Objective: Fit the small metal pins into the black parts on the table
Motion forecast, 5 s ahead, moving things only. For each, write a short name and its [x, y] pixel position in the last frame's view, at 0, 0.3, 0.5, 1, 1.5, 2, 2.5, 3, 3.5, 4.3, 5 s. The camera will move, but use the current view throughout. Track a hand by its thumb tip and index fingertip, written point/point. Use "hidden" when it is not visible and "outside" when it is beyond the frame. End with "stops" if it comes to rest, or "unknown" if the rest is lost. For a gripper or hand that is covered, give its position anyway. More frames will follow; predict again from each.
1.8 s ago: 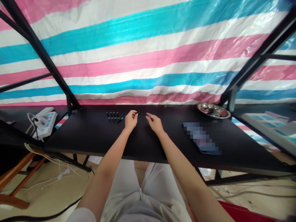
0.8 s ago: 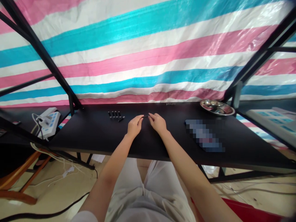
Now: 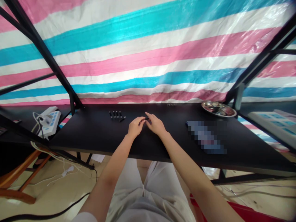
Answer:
small black tube part: [145, 119] [146, 117] [144, 117] [132, 112] [128, 114] stops
left hand: [144, 121]/[145, 118] [143, 120]/[144, 117] [142, 119]/[142, 116] [123, 113]/[125, 115] [122, 114]/[124, 116] [129, 114]/[131, 116] [146, 126]/[145, 120] unknown
right hand: [147, 121]/[146, 113] [146, 120]/[145, 115] [144, 119]/[143, 117] [131, 116]/[132, 116] [128, 117]/[130, 118] [133, 119]/[134, 115] [149, 124]/[149, 118] [149, 124]/[149, 118] [173, 118]/[181, 111] [161, 120]/[158, 117] [158, 121]/[155, 118]

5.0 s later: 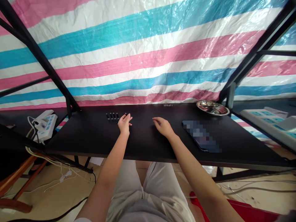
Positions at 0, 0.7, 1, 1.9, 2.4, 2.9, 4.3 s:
small black tube part: [126, 115] [136, 118] [140, 118] [139, 120] [138, 120] [137, 120] [141, 121]
left hand: [130, 115]/[126, 114] [134, 117]/[136, 117] [138, 118]/[139, 118] [136, 118]/[137, 125] [135, 117]/[135, 123] [134, 117]/[134, 123] [140, 122]/[140, 123]
right hand: [155, 121]/[151, 119] [142, 119]/[141, 119] [145, 117]/[145, 121] [144, 118]/[144, 122] [143, 121]/[143, 122] [142, 121]/[142, 121] [141, 124]/[140, 124]

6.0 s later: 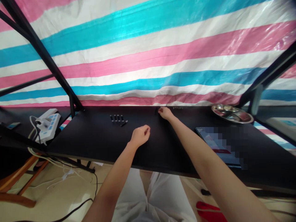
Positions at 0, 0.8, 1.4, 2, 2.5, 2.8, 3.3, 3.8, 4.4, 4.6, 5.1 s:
small black tube part: [124, 124] [124, 124] [145, 122] [149, 125] [148, 124] [146, 123] [147, 125] stops
small silvery pin piece: hidden [127, 122] [150, 122] [154, 126] [154, 123] [156, 120] [150, 125] [150, 126] [148, 125] hidden hidden
left hand: [148, 130]/[150, 131] [122, 126]/[120, 124] [141, 125]/[142, 123] [146, 127]/[147, 125] [143, 125]/[144, 125] [142, 124]/[143, 124] [148, 126]/[147, 127] [146, 125]/[147, 127] [145, 126]/[147, 128] [146, 127]/[148, 128] [143, 126]/[146, 124]
right hand: [159, 112]/[158, 112] [166, 111]/[166, 108] [158, 122]/[156, 124] [156, 123]/[157, 131] [158, 122]/[156, 125] [163, 120]/[159, 122] [153, 123]/[153, 127] [147, 130]/[148, 131] [148, 130]/[148, 131] [146, 132]/[148, 132] [148, 128]/[151, 128]

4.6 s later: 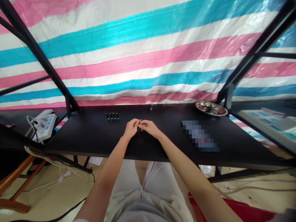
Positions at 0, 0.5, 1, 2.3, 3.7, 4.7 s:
small black tube part: [140, 123] [139, 122] [148, 109] stops
small black tube part: [117, 115] [117, 115] [117, 115] [117, 115] [117, 116] [141, 122]
left hand: [138, 122]/[140, 123] [135, 121]/[138, 119] [136, 123]/[139, 120] [137, 124]/[139, 121] [125, 118]/[114, 114] [140, 122]/[141, 120]
right hand: [138, 126]/[140, 126] [140, 122]/[143, 122] [148, 109]/[149, 109] [152, 111]/[151, 110] [151, 113]/[152, 115] [146, 119]/[146, 126]

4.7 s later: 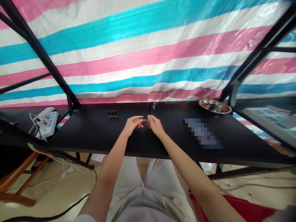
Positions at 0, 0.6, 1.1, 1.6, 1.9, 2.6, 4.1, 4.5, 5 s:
small silvery pin piece: hidden hidden hidden [143, 118] [143, 119] [157, 111] [156, 110] hidden hidden
left hand: [143, 120]/[143, 117] [143, 117]/[143, 123] [139, 115]/[138, 124] [137, 114]/[138, 119] [141, 117]/[140, 119] [145, 117]/[144, 117] [135, 110]/[133, 105] [115, 111]/[113, 107] [118, 112]/[119, 112]

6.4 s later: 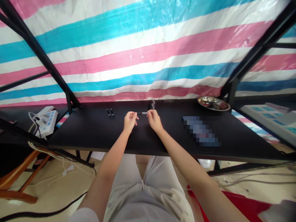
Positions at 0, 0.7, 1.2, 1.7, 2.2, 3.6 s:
small silvery pin piece: [144, 113] [141, 115] [142, 115] [154, 110] stops
left hand: [137, 112]/[135, 115] [141, 117]/[139, 116] [138, 114]/[136, 117] [139, 118]/[137, 120] [142, 118]/[140, 120] [143, 117]/[140, 115]
right hand: [149, 113]/[147, 114] [143, 117]/[141, 117] [144, 118]/[143, 118] [155, 112]/[154, 111] stops

